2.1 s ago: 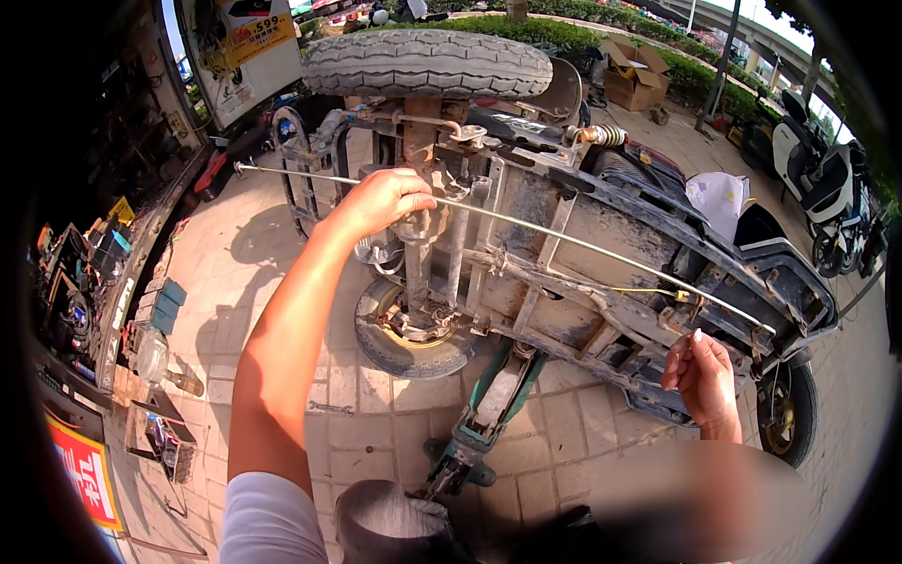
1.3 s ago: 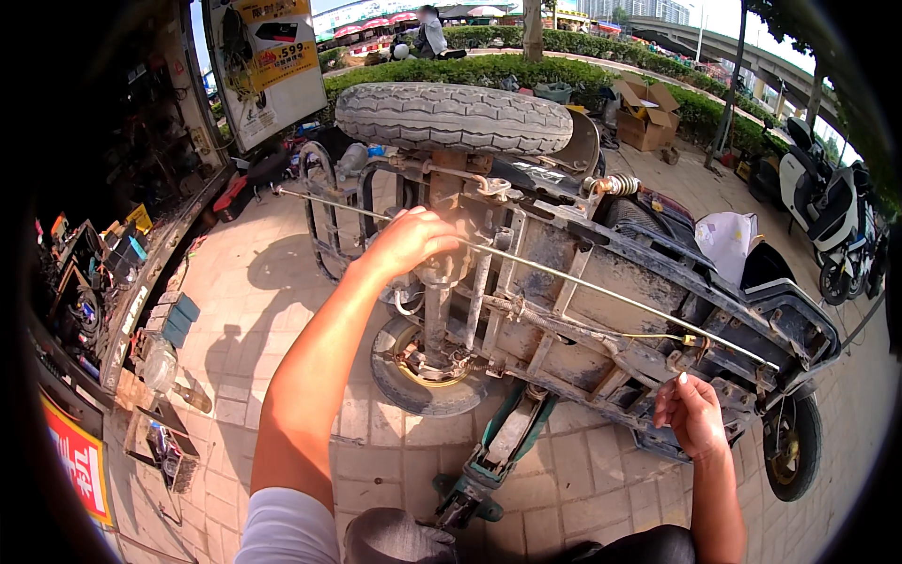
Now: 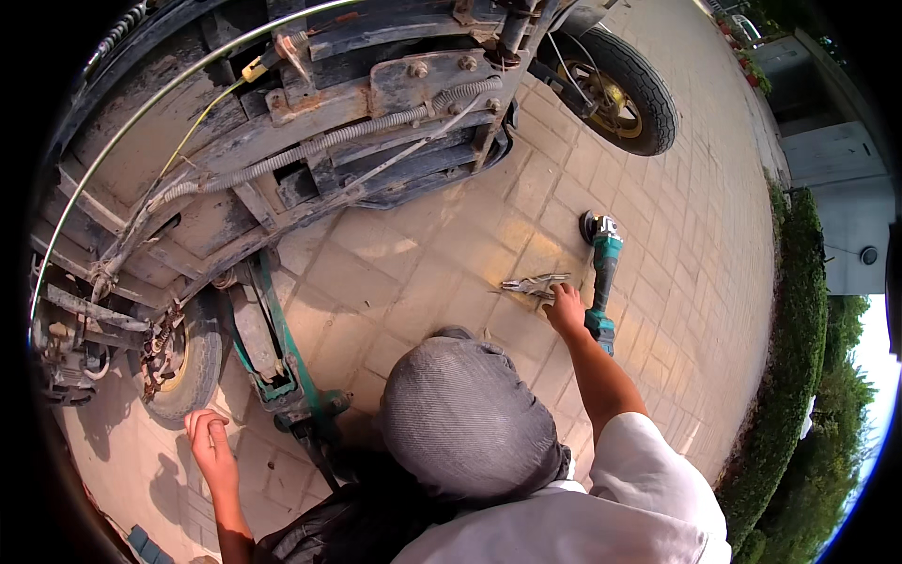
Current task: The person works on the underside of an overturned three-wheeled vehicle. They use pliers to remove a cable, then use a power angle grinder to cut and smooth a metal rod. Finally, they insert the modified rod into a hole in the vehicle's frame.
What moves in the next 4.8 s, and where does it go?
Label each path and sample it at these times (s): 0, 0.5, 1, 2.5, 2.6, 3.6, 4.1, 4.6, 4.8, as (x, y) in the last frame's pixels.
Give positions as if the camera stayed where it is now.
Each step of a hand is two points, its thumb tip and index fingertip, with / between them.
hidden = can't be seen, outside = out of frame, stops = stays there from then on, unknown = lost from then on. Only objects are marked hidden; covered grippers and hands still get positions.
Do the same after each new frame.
long thin metal rod: (130, 121) (130, 121) (65, 239) (168, 448) stops
metal locking pliers: (536, 286) (511, 263) (434, 195) hidden hidden hidden hidden hidden hidden
left hand: (218, 417)/(222, 425) (96, 409)/(89, 405) unknown
right hand: (546, 308)/(553, 292) (547, 287)/(550, 280) (460, 242)/(471, 232) unknown

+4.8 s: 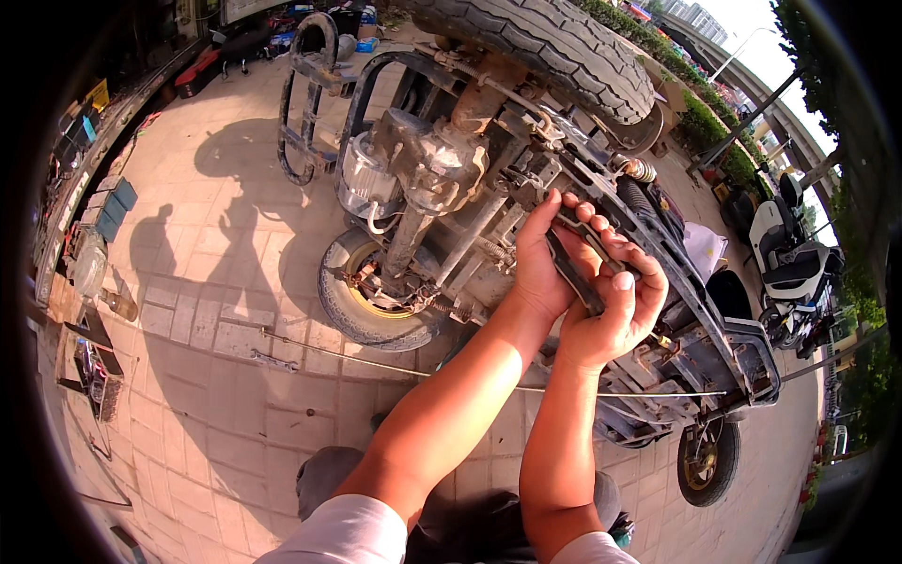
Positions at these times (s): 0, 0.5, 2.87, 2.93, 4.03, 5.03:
metal locking pliers: (561, 233) (591, 292) (526, 254) (524, 253) (497, 342) (539, 418)
metal jack handle bar: hidden hidden hidden hidden (396, 470) (354, 490)
left hand: (551, 190)/(571, 205) (582, 244)/(630, 280) (539, 224)/(528, 247) (538, 224)/(529, 244) (383, 323)/(391, 330) (324, 528)/(321, 533)
right hand: (623, 274)/(636, 255) (645, 326)/(625, 302) (512, 290)/(504, 288) (513, 293)/(503, 289) (518, 401)/(514, 394) (455, 508)/(449, 478)

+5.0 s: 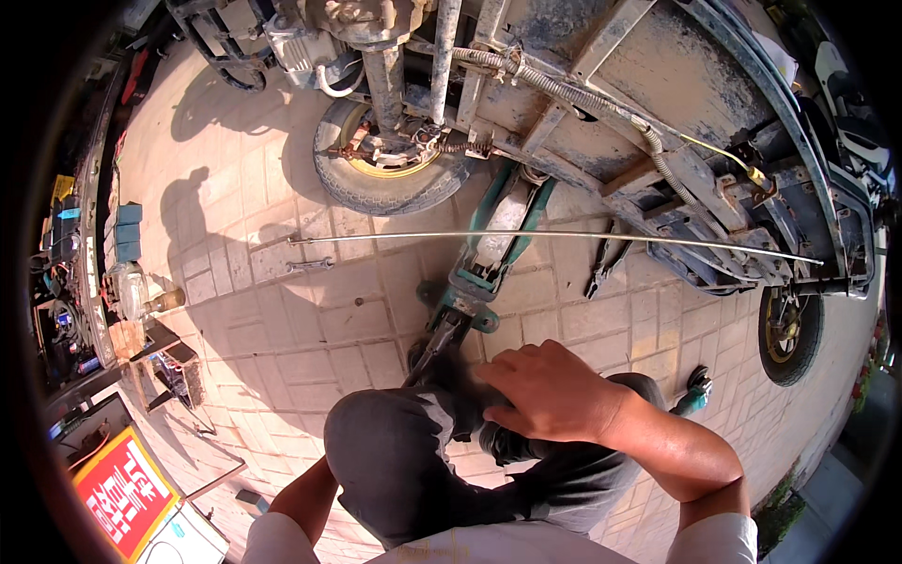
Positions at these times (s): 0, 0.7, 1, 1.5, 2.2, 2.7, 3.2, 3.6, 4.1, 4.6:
long thin metal rod: (557, 234) (557, 234) (557, 234) (557, 234) (516, 229) (463, 161) (517, 18) (541, 25) (617, 10) (579, 21)
metal jack handle bar: (423, 367) (415, 392) (401, 405) (349, 436) (287, 370) (287, 370) hidden hidden hidden hidden
teal cordless angle grinder: (688, 402) (688, 402) (688, 402) (688, 402) (688, 402) (688, 402) (688, 402) (688, 402) (676, 432) (677, 411)
left hand: (395, 418)/(395, 422) (408, 417)/(420, 417) (378, 418)/(375, 411) (344, 455)/(338, 455) (314, 276)/(308, 257) (275, 171)/(263, 171) outside outside outside (263, 6)/outside
right hand: (500, 405)/(493, 366) (382, 366)/(385, 350) (434, 351)/(432, 346) (366, 330)/(371, 319) (480, 277)/(480, 268) (497, 221)/(485, 220) (578, 353)/(578, 349) (486, 344)/(487, 348) (638, 421)/(649, 435) (655, 411)/(665, 413)

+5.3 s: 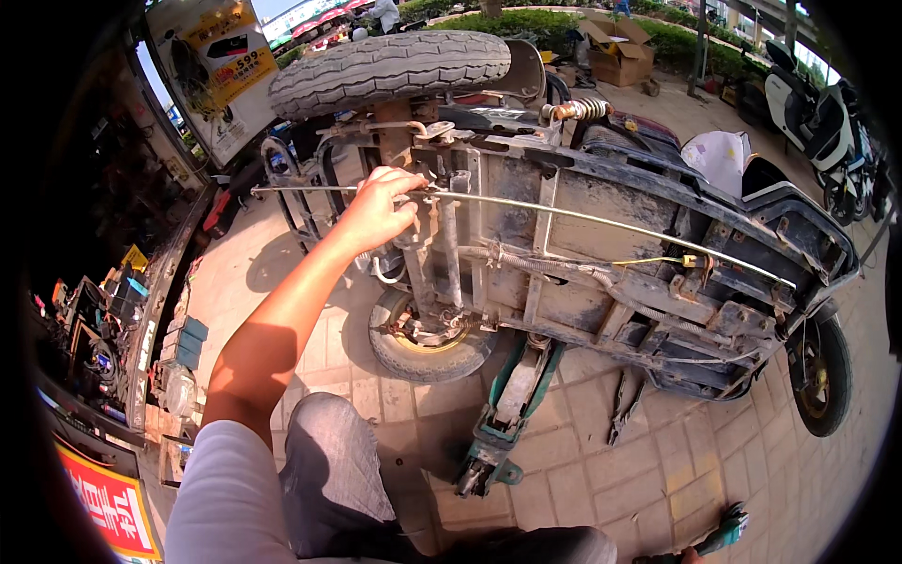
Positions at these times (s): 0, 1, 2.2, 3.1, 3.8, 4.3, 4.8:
long thin metal rod: (521, 204) (487, 193) (485, 199) (441, 191) stops
teal cordless angle grinder: (712, 540) (522, 328) (373, 296) (395, 308) (436, 300) (435, 291) (436, 289)
left hand: (412, 206)/(421, 181) (388, 197)/(387, 172) (369, 211)/(377, 177) (416, 239)/(359, 147) (469, 292)/(483, 294) (455, 272)/(477, 283) (459, 271)/(482, 284)
right hand: (696, 540)/(695, 546) (493, 376)/(528, 360) (419, 325)/(456, 317) (409, 329)/(443, 326) (432, 337)/(457, 336) (427, 327)/(452, 323) (432, 326)/(455, 322)

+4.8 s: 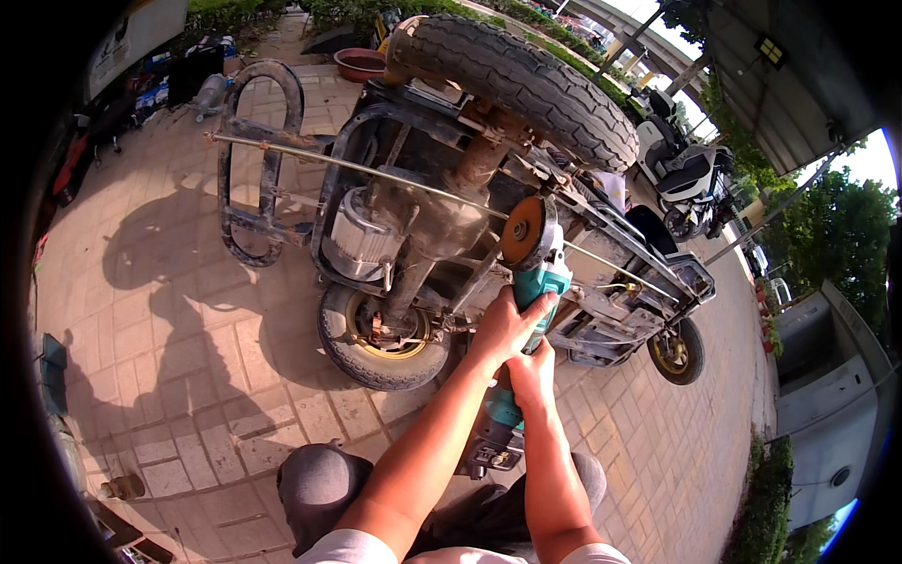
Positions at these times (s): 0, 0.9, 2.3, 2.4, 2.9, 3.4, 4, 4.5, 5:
teal cordless angle grinder: (530, 310) (545, 325) (529, 323) stops
left hand: (552, 297)/(524, 300) (568, 324)/(531, 317) (513, 278)/(471, 173) (514, 279)/(471, 174) (515, 278)/(469, 174) (514, 278)/(468, 174) (511, 278)/(465, 176) (482, 248)/(460, 183) (440, 199)/(426, 196)
right hand: (501, 340)/(509, 332) (515, 351)/(529, 342) (504, 338)/(521, 328) (504, 339)/(521, 328) (505, 339)/(522, 328) stops

